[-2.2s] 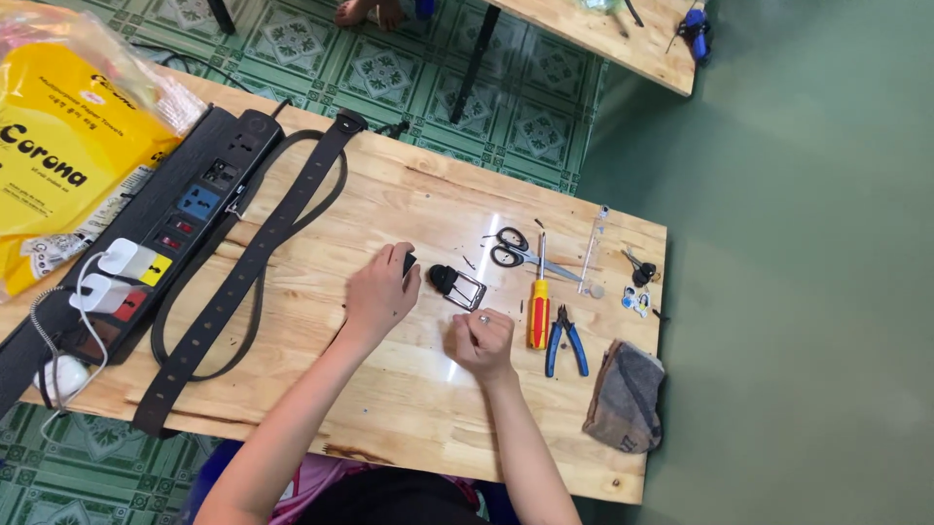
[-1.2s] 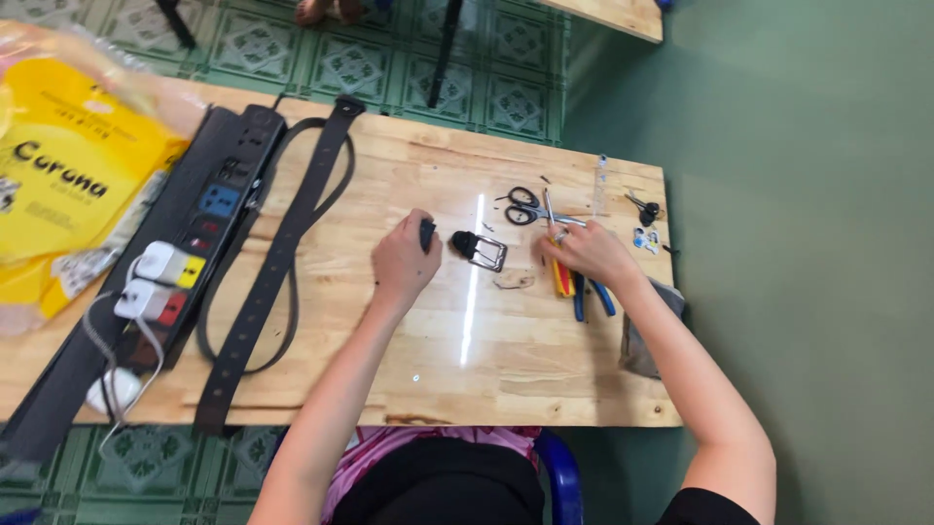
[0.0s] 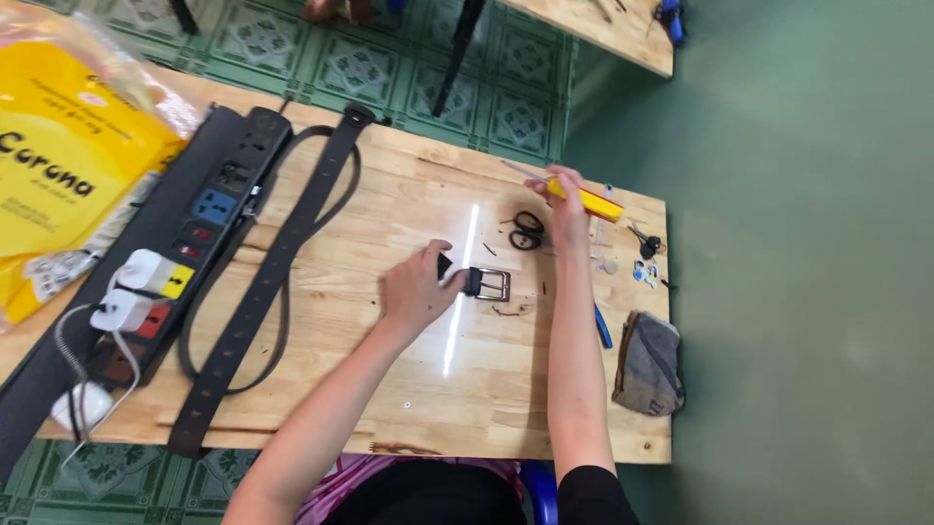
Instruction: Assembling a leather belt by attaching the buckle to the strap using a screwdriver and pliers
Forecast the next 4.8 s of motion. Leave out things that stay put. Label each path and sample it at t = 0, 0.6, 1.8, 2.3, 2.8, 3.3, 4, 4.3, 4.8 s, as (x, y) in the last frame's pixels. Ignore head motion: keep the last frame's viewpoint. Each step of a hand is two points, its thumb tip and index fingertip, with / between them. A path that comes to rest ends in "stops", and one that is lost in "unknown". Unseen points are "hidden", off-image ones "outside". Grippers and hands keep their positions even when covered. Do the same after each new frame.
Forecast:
yellow and red screwdriver: (575, 195) (573, 211) (570, 210) stops
right hand: (559, 175)/(548, 172) (556, 196)/(550, 197) (546, 197)/(535, 195) (543, 195)/(541, 186) (538, 194)/(540, 179) (532, 197)/(538, 179) (560, 196)/(544, 190) (547, 209)/(532, 202) (553, 201)/(542, 189)

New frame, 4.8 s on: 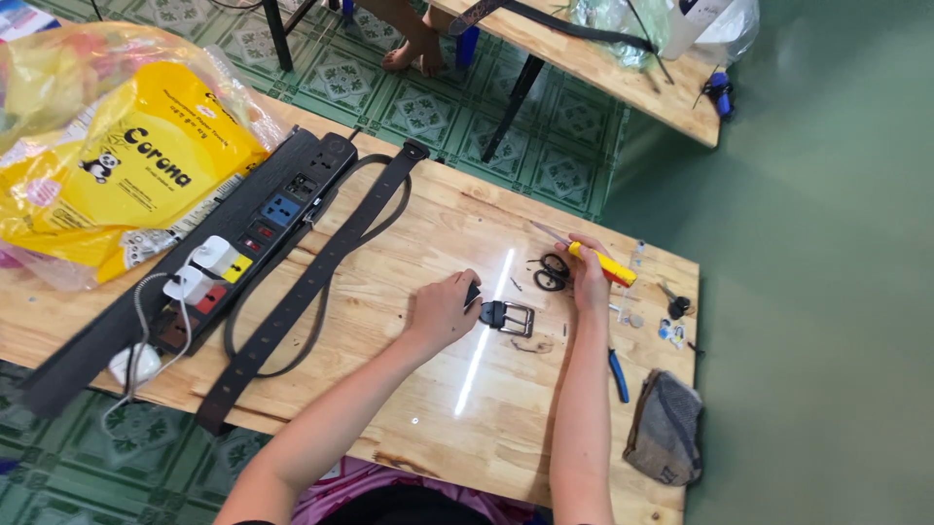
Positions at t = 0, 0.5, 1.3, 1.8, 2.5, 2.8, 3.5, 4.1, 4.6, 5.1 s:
yellow and red screwdriver: (591, 258) (587, 258) (611, 262) (604, 257) (604, 257) (596, 258) (595, 259) (596, 257) (616, 262) (610, 354)
right hand: (582, 247)/(573, 234) (574, 248)/(567, 234) (598, 251)/(604, 255) (587, 247)/(590, 248) (585, 247)/(587, 246) (580, 245)/(583, 244) (581, 248)/(583, 248) (583, 249)/(584, 247) (608, 243)/(613, 243) (607, 341)/(601, 340)

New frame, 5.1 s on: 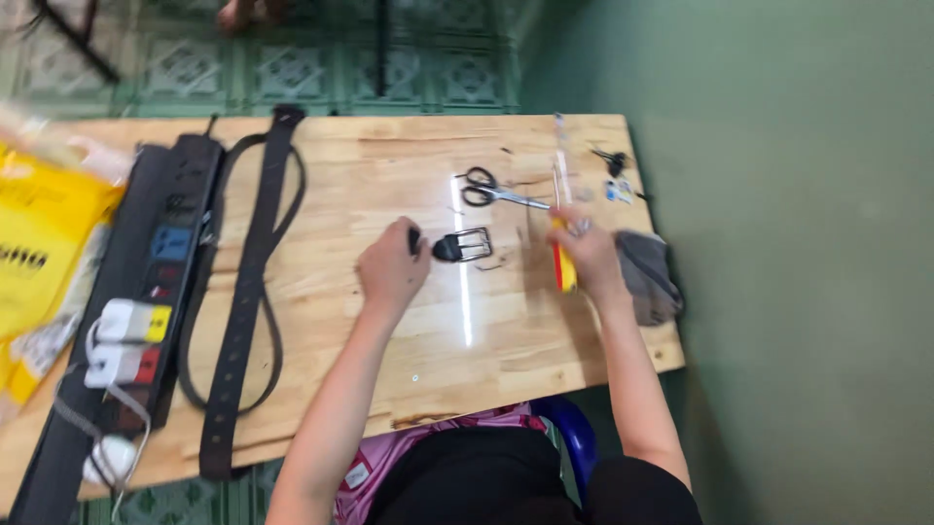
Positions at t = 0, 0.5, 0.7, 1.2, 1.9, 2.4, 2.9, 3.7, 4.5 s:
yellow and red screwdriver: (562, 241) (615, 279) (610, 277) (603, 288) (598, 267) (593, 259) (602, 230) (600, 217) (600, 217)
black leather strap without buckle: (413, 239) (414, 240) (415, 240) (415, 241) (413, 244) (414, 243) (415, 243) (412, 243) (386, 277)
left hand: (424, 244)/(414, 236) (428, 246)/(418, 233) (428, 247)/(419, 234) (428, 248)/(418, 234) (425, 251)/(415, 236) (425, 251)/(417, 235) (426, 252)/(418, 235) (420, 249)/(414, 233) (387, 229)/(385, 202)
right hand: (557, 228)/(551, 231) (614, 282)/(610, 276) (616, 283)/(606, 272) (617, 286)/(594, 268) (585, 267)/(583, 263) (570, 266)/(576, 254) (591, 223)/(597, 214) (491, 196)/(486, 195) (484, 195)/(487, 196)

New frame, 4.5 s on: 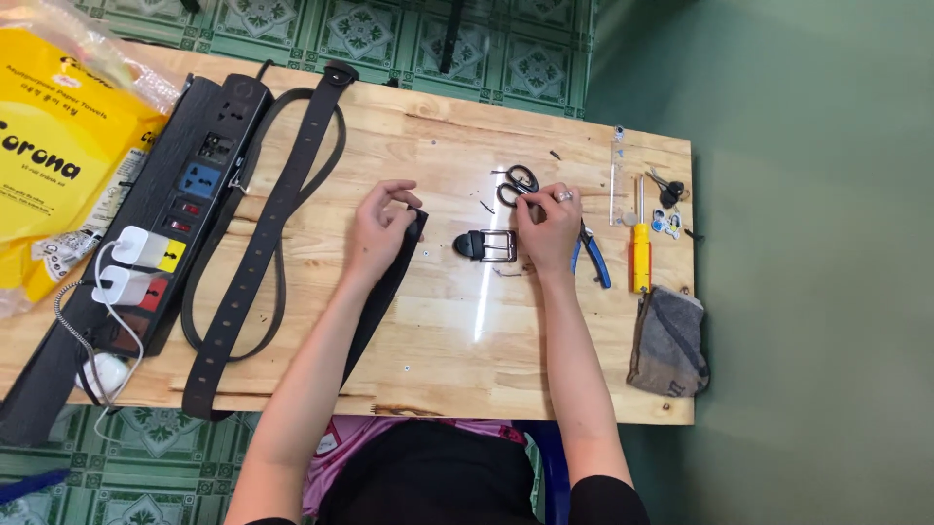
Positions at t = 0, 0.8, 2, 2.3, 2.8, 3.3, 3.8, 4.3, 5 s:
black leather strap without buckle: (400, 262) hidden (418, 225) hidden hidden hidden hidden hidden hidden
left hand: (411, 214)/(415, 186) (466, 261)/(476, 242) (469, 266)/(480, 232) (470, 270)/(477, 235) (469, 272)/(474, 236) (469, 269)/(475, 236) (469, 268)/(473, 239) (475, 283)/(475, 240) (473, 276)/(475, 240)
right hand: (520, 199)/(523, 201) (517, 210)/(516, 205) (509, 214)/(509, 199) (510, 219)/(508, 200) (521, 205)/(523, 199) (517, 214)/(511, 205) (517, 217)/(508, 204) (519, 216)/(514, 197) (525, 211)/(516, 203)

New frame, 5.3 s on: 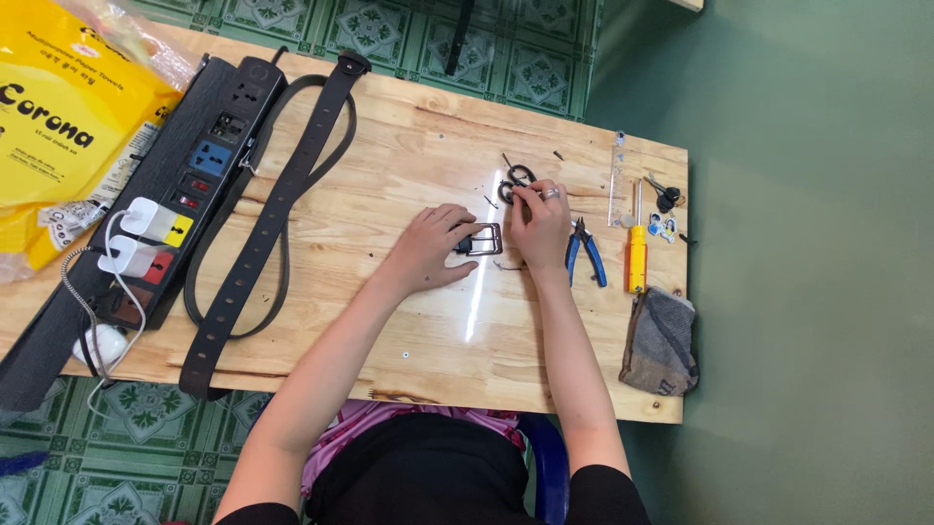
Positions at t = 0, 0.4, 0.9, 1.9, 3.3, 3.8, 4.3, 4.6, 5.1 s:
metal belt buckle with black end: (477, 239) (476, 243) (461, 240) (455, 236) (476, 236) (477, 235) (475, 242) (481, 239) (486, 234)
black leather strap without buckle: hidden hidden hidden (422, 223) (428, 231) (428, 230) (382, 299) stops
left hand: (474, 266)/(478, 232) (473, 269)/(475, 234) (465, 245)/(473, 215) (446, 205)/(450, 197) (462, 225)/(464, 226) (465, 226)/(467, 228) (466, 239)/(465, 238) (458, 229)/(466, 228) (466, 233)/(465, 221)
right hand: (520, 197)/(515, 193) (515, 197)/(512, 195) (478, 235)/(482, 226) (452, 252)/(454, 234) (464, 244)/(479, 225) (460, 236)/(474, 213) (461, 250)/(470, 221) (468, 245)/(481, 224) (473, 240)/(485, 219)

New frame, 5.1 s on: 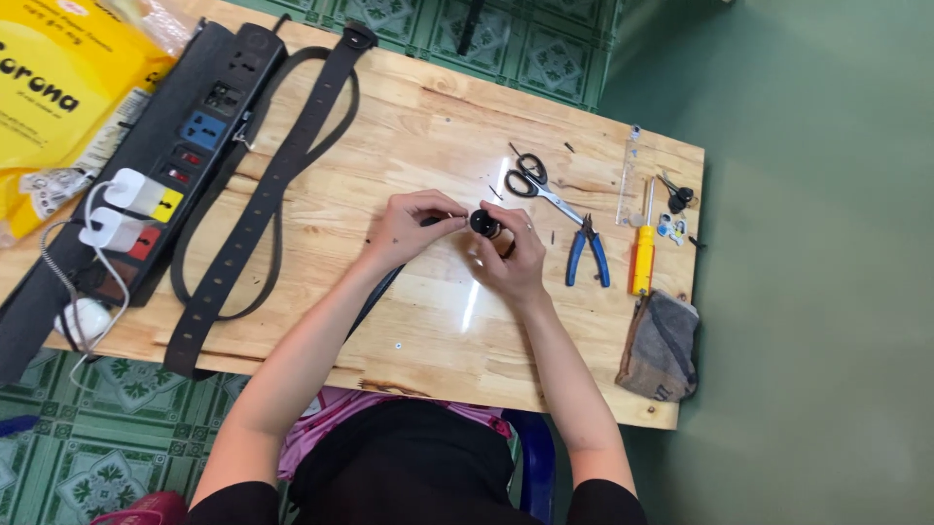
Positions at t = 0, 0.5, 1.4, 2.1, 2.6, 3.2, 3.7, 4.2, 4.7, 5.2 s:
metal belt buckle with black end: (489, 227) (486, 231) (472, 241) (488, 235) (481, 236) (483, 236) (484, 234) (481, 233) (487, 237) (498, 235)
black leather strap without buckle: (382, 284) (381, 290) (376, 300) (379, 295) (380, 293) (382, 292) (380, 298) (382, 296) (434, 230) (433, 222)
left hand: (468, 224)/(468, 211) (463, 226)/(462, 215) (452, 225)/(452, 231) (463, 234)/(470, 230) (467, 223)/(471, 216) (470, 226)/(474, 219) (470, 229)/(473, 221) (465, 229)/(460, 194) (466, 228)/(470, 202) (449, 224)/(441, 193)
right hand: (475, 233)/(489, 212) (470, 237)/(480, 215) (458, 244)/(464, 222) (469, 237)/(480, 216) (470, 234)/(481, 218) (467, 234)/(478, 219) (470, 235)/(480, 215) (469, 237)/(482, 219) (475, 234)/(480, 228) (488, 228)/(492, 229)

